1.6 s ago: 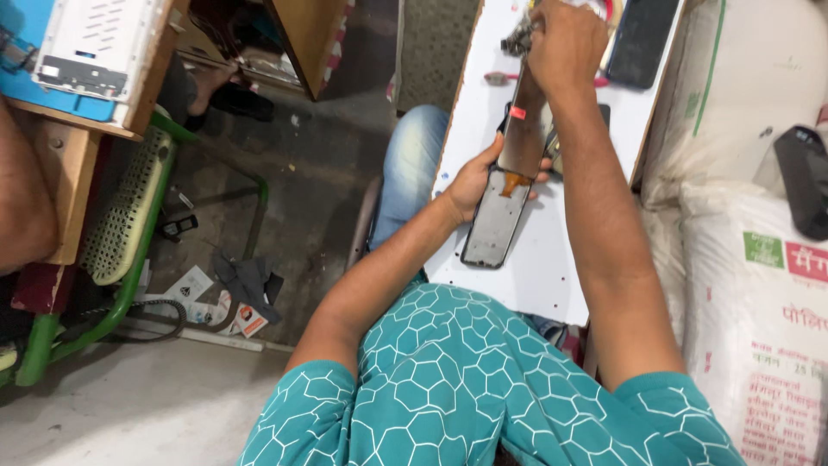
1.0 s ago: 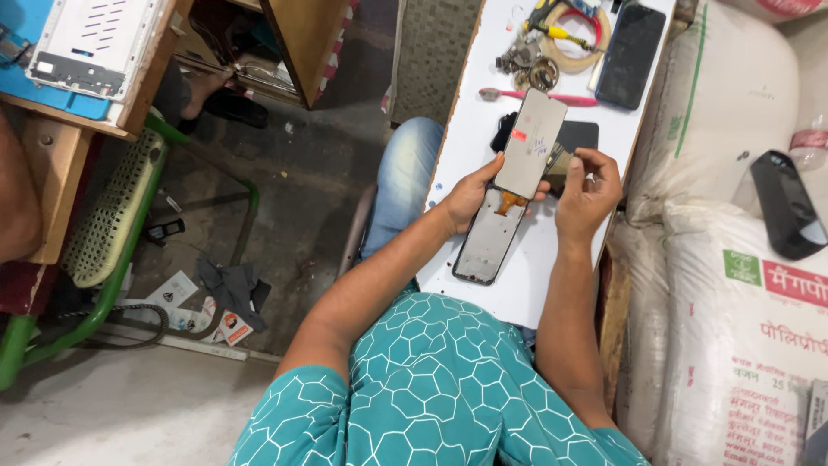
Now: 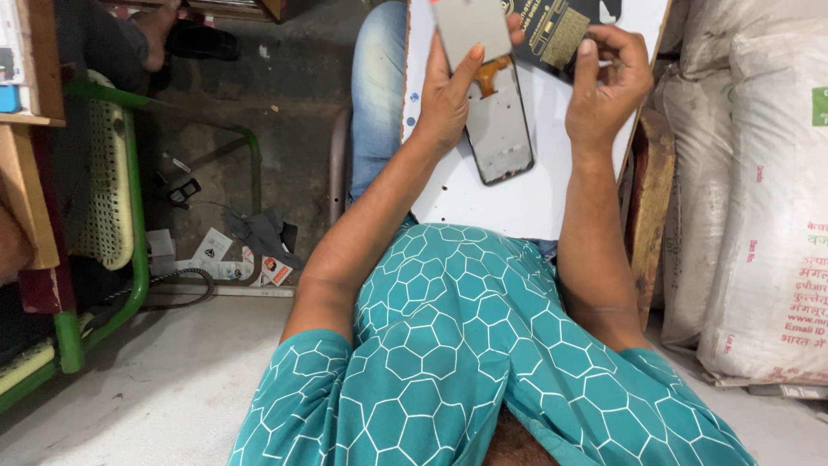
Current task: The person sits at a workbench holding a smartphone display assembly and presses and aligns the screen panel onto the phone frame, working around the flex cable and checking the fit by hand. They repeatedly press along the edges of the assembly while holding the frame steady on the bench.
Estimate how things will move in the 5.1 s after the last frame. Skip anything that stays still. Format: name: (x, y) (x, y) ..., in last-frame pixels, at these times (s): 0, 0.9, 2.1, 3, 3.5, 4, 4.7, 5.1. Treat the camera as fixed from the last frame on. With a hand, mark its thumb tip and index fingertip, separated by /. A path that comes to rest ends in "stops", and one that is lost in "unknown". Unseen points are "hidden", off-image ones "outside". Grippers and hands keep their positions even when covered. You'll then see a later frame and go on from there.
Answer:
opened smartphone display and frame assembly: (486, 67) (454, 96) (481, 114) (491, 124) stops
left hand: (480, 42)/(482, 1) (437, 128)/(423, 87) (472, 149)/(456, 84) (492, 160)/(468, 100) (494, 160)/(478, 110) (497, 161)/(482, 124) (493, 164)/(479, 124) (493, 162)/(473, 107)
right hand: (584, 38)/(588, 29) (538, 138)/(538, 135) (562, 70)/(564, 62) (519, 95)/(511, 79) (509, 104)/(510, 99) (521, 95)/(527, 94) (510, 100)/(514, 96) (526, 89)/(531, 90)

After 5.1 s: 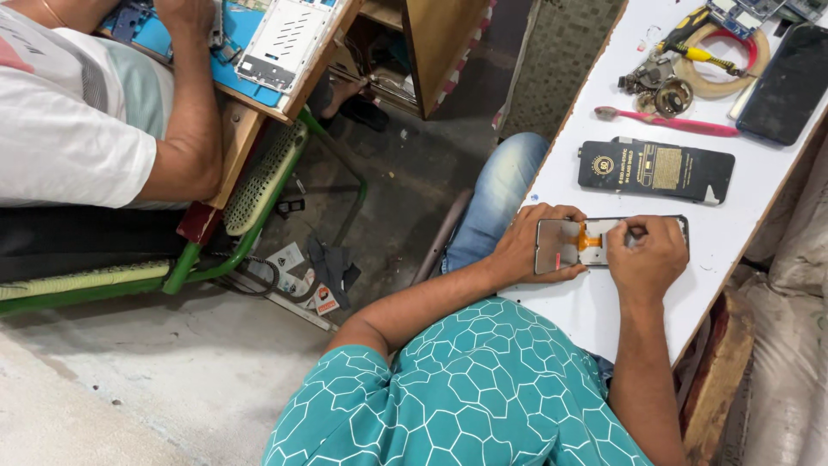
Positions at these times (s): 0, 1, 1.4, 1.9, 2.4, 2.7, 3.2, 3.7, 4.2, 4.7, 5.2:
right hand: (624, 225)/(629, 228) (613, 232)/(616, 231) (629, 231)/(629, 230) (601, 233)/(604, 233) (608, 234)/(610, 233) (646, 232)/(646, 230) (652, 235)/(657, 228) (620, 231)/(626, 227) (652, 235)/(651, 228) (628, 226)/(630, 221) (583, 221)/(587, 218)

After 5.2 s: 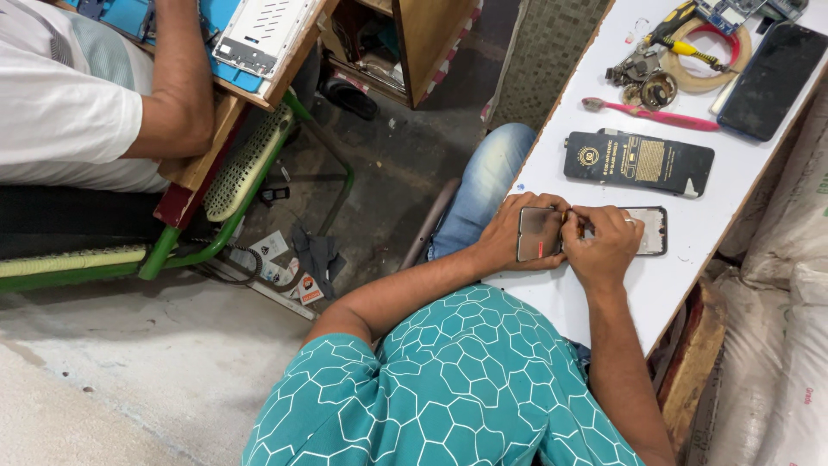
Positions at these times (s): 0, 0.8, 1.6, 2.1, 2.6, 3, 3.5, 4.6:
right hand: (572, 217)/(576, 214) (611, 219)/(612, 212) (582, 215)/(585, 215) (613, 223)/(617, 224) (601, 228)/(606, 224) (603, 225)/(608, 226) (602, 228)/(608, 218) (595, 223)/(600, 224)

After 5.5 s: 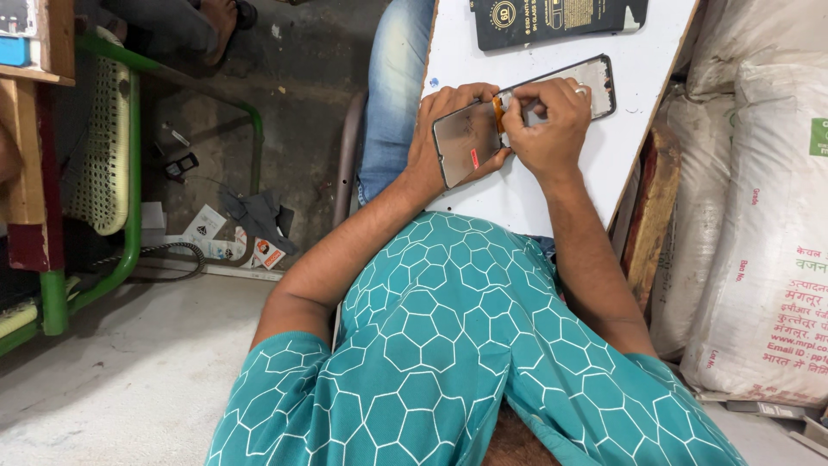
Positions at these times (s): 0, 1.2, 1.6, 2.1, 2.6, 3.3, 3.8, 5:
left hand: (505, 156)/(492, 121) (508, 154)/(492, 109) (510, 154)/(494, 98) (505, 157)/(492, 112) (502, 155)/(491, 103) stops
right hand: (517, 102)/(520, 98) (528, 93)/(534, 94) (563, 83)/(567, 88) (515, 103)/(518, 102) (507, 100)/(513, 100) (519, 90)/(522, 95) (535, 86)/(536, 86) (504, 92)/(509, 90)

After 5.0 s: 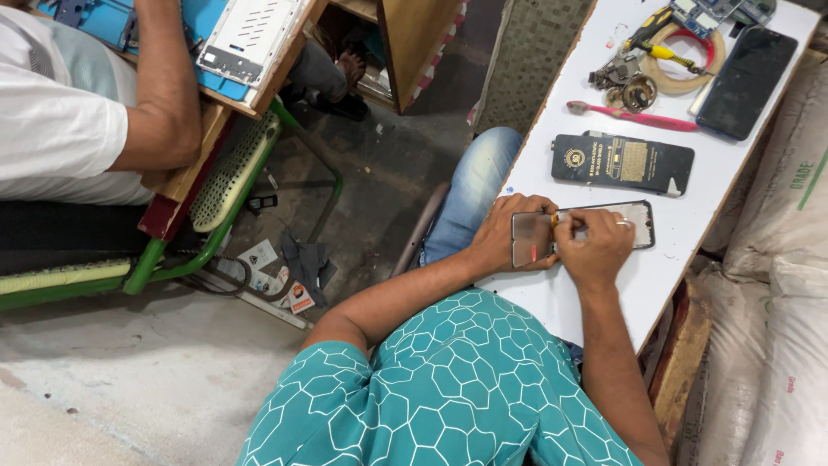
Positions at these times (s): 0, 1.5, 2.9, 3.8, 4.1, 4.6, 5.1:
right hand: (567, 219)/(571, 218) (560, 220)/(566, 223) (581, 224)/(586, 226) (566, 218)/(571, 226) (567, 216)/(571, 220) (596, 212)/(601, 213) (596, 213)/(599, 199)

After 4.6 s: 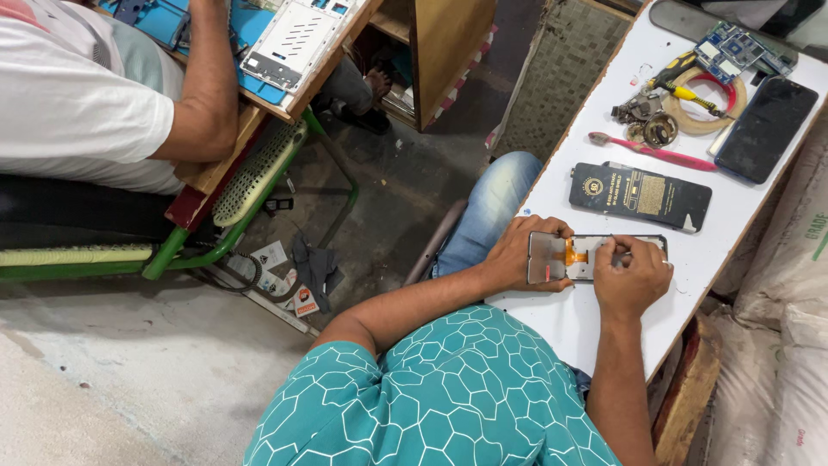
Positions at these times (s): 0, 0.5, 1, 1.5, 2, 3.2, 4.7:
right hand: (610, 242)/(614, 244) (610, 243)/(614, 229) (621, 245)/(622, 237) (604, 252)/(610, 250) (591, 250)/(596, 254) stops

